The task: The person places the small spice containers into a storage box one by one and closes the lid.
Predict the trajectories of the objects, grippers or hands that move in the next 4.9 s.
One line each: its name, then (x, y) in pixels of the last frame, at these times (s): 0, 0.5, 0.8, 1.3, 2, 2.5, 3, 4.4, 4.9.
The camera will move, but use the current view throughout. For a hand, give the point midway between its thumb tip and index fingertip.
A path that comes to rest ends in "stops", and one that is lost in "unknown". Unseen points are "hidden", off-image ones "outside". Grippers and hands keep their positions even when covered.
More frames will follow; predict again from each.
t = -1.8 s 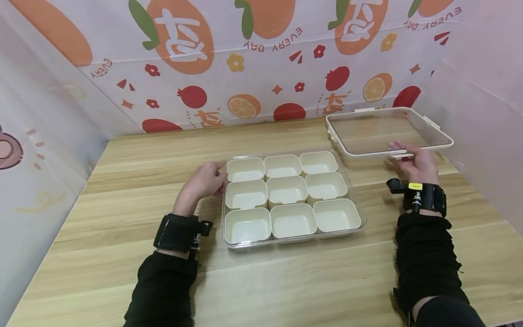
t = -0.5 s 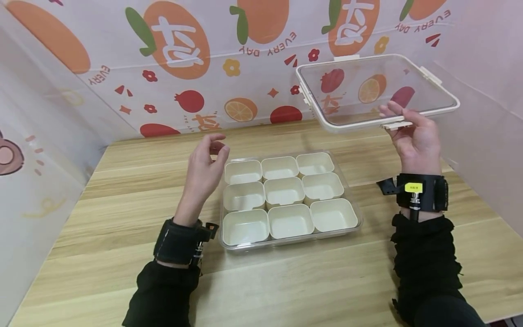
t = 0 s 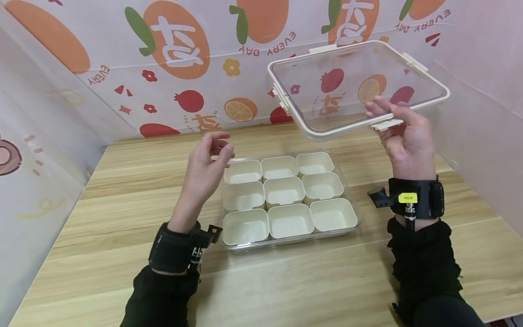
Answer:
clear lid with cream rim and latches: (357, 87) (324, 98) (304, 109) (292, 120) (287, 122) (292, 139) (291, 152) (288, 188) (289, 192)
left hand: (216, 140) (219, 141) (217, 137) (213, 141) (208, 149) (200, 154) (202, 161) (205, 183) (206, 191)
right hand: (383, 105) (352, 113) (330, 120) (314, 124) (330, 114) (354, 105) (343, 131) (331, 169) (330, 169)

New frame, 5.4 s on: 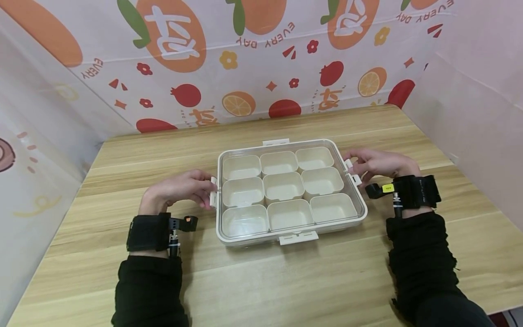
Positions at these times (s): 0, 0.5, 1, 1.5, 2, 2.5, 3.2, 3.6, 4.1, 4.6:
clear lid with cream rim and latches: (288, 189) (285, 184) (281, 174) (282, 173) (281, 174) (281, 175) (283, 174) (281, 176) (282, 176) (277, 174)
clear storage box with nine cream containers: (286, 194) (284, 190) (281, 180) (281, 180) (281, 181) (282, 182) (282, 181) (281, 182) (281, 182) (277, 180)
left hand: (203, 188) (202, 186) (202, 178) (201, 178) (209, 171) (213, 175) (216, 162) (285, 212) (295, 235) (280, 229)
right hand: (332, 169) (328, 165) (323, 153) (323, 154) (319, 158) (318, 165) (321, 148) (298, 141) (293, 145) (300, 150)

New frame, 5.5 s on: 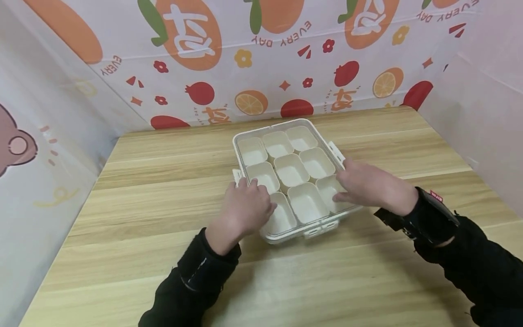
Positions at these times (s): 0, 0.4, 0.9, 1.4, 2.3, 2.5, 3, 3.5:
left hand: (254, 200) (247, 189) (247, 190) (236, 174) (240, 170) stops
right hand: (326, 193) (324, 210) (325, 204) (319, 170) (313, 170) stops

